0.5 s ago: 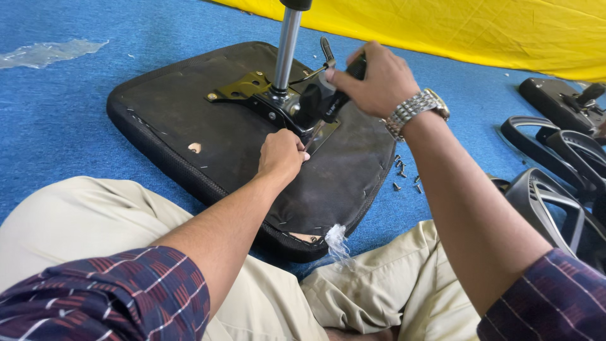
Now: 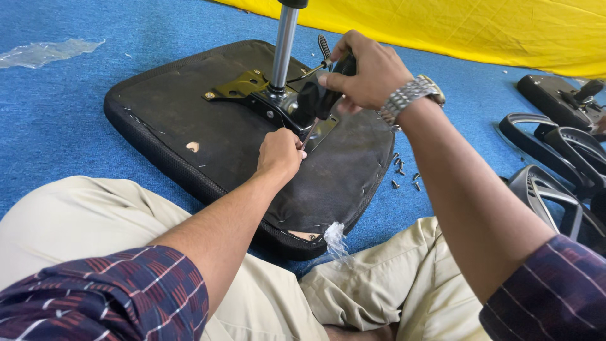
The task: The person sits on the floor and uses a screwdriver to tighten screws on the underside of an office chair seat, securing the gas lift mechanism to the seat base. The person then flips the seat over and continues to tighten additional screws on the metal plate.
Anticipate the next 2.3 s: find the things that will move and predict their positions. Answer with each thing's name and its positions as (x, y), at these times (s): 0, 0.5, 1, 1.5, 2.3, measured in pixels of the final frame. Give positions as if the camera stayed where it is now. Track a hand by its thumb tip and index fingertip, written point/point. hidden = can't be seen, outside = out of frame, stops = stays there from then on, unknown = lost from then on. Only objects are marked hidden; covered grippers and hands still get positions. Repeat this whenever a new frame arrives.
right hand: (328, 81)/(345, 63) (318, 76)/(342, 44) (318, 82)/(332, 60) (323, 77)/(329, 47) (316, 76)/(324, 55)

